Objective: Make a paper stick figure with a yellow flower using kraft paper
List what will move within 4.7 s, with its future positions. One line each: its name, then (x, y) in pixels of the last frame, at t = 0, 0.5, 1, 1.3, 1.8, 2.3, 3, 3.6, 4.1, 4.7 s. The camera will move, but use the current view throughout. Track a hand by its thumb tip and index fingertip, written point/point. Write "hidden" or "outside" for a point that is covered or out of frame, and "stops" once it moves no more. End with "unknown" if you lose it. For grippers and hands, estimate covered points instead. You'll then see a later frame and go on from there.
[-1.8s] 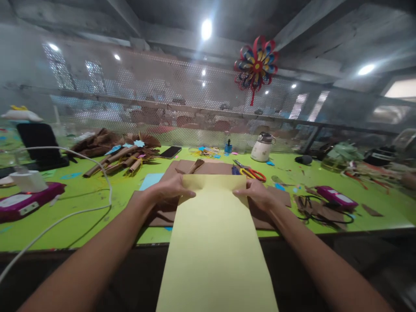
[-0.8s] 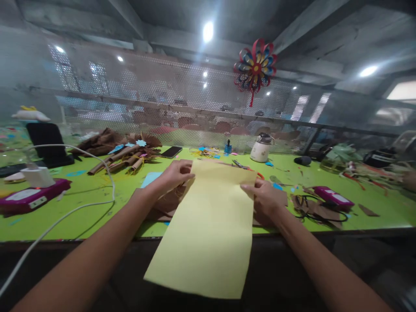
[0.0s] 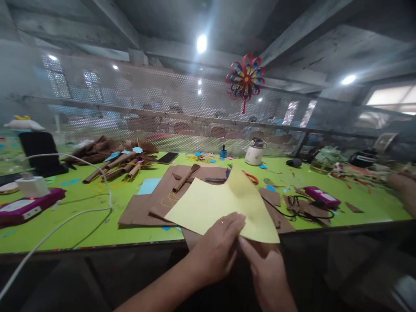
large yellow paper sheet: (220, 206) (237, 235) (221, 221) (210, 202) (212, 198) (211, 195) stops
left hand: (232, 251)/(248, 221) (214, 256)/(231, 256) (194, 231)/(208, 227) (184, 217)/(193, 219) (192, 222)/(195, 228) (192, 209)/(183, 219) (189, 208)/(181, 218) (189, 207)/(181, 215) (189, 206)/(181, 214) (187, 206)/(183, 202)
right hand: (242, 240)/(249, 215) (262, 221)/(262, 197) (261, 219)/(253, 211) (244, 213)/(236, 211) (249, 218)/(244, 220) (240, 203)/(249, 215) stops

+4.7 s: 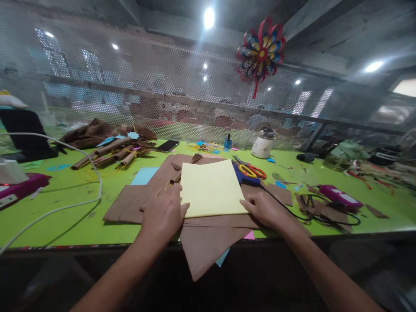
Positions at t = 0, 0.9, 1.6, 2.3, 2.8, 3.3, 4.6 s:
large yellow paper sheet: (211, 188) (207, 189) (207, 191) (205, 197) (207, 195) hidden (200, 188)
blue hot glue gun: (246, 178) (246, 178) (246, 178) (246, 178) (246, 178) (246, 178) (257, 176)
left hand: (184, 201)/(181, 196) (224, 236)/(208, 225) (204, 245)/(190, 219) (184, 244)/(181, 225) unknown
right hand: (243, 200)/(254, 213) (233, 208)/(230, 204) (257, 230)/(250, 212) (228, 241)/(226, 219) (227, 235)/(230, 223) (233, 234)/(229, 219) (265, 184)/(263, 182)

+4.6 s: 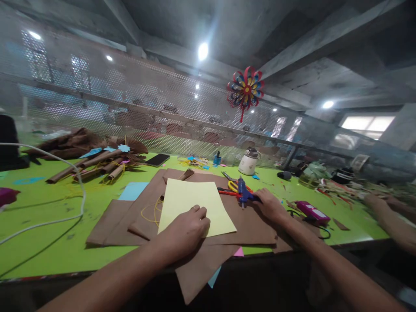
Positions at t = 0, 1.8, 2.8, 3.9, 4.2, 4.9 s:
large yellow paper sheet: (193, 205) (197, 203) (196, 202) (199, 201) (202, 204) (207, 209)
red utility knife: (233, 193) hidden (254, 218) (251, 231) (253, 234) (262, 239)
blue hot glue gun: (246, 193) (255, 194) stops
left hand: (202, 226)/(202, 233) (210, 225)/(205, 232) (209, 223)/(207, 230) (216, 228)/(216, 227) unknown

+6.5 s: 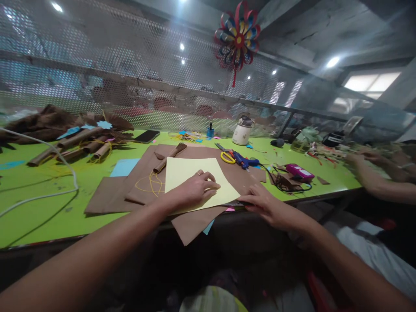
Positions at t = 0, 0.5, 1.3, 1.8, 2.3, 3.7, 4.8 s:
red utility knife: (239, 203) (229, 205) (223, 205) (221, 209) (211, 212) (182, 222) (225, 165)
left hand: (217, 191)/(221, 189) (218, 191)/(222, 189) (220, 191)/(218, 193) (192, 199)/(196, 197) (191, 200)/(197, 197) (191, 201)/(197, 197) (192, 208)/(192, 196)
right hand: (248, 207)/(235, 202) (235, 208)/(222, 202) (232, 208)/(219, 203) (232, 212)/(219, 207) (221, 213)/(209, 209) (202, 221)/(189, 218) (223, 163)/(221, 159)

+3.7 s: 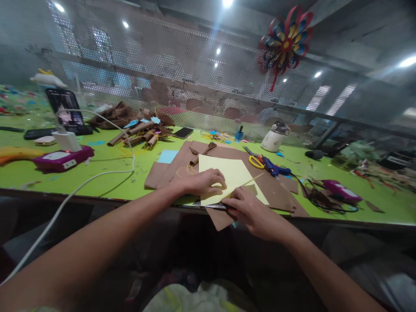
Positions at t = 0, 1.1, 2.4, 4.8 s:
narrow yellow paper strip: hidden hidden (263, 175) (220, 174)
red utility knife: (220, 206) (254, 166) hidden (266, 174)
stack of kraft paper sheets: (218, 212) (218, 212) (218, 212) (226, 186)
left hand: (221, 193)/(226, 190) (224, 199)/(223, 189) (220, 183)/(217, 174) unknown
right hand: (232, 211)/(220, 206) (252, 164)/(250, 161) (261, 167)/(257, 171) (234, 221)/(227, 200)

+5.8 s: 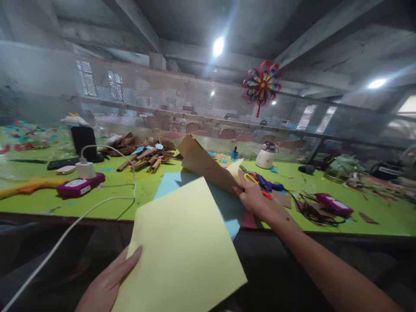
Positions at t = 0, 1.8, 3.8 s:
narrow yellow paper strip: (235, 170) (220, 172) (218, 166)
stack of kraft paper sheets: (209, 166) (218, 196) (218, 196)
left hand: (150, 243)/(144, 228) (220, 170)/(222, 173) unknown
right hand: (236, 187)/(235, 191) (228, 175)/(223, 178) (225, 178)/(228, 181)

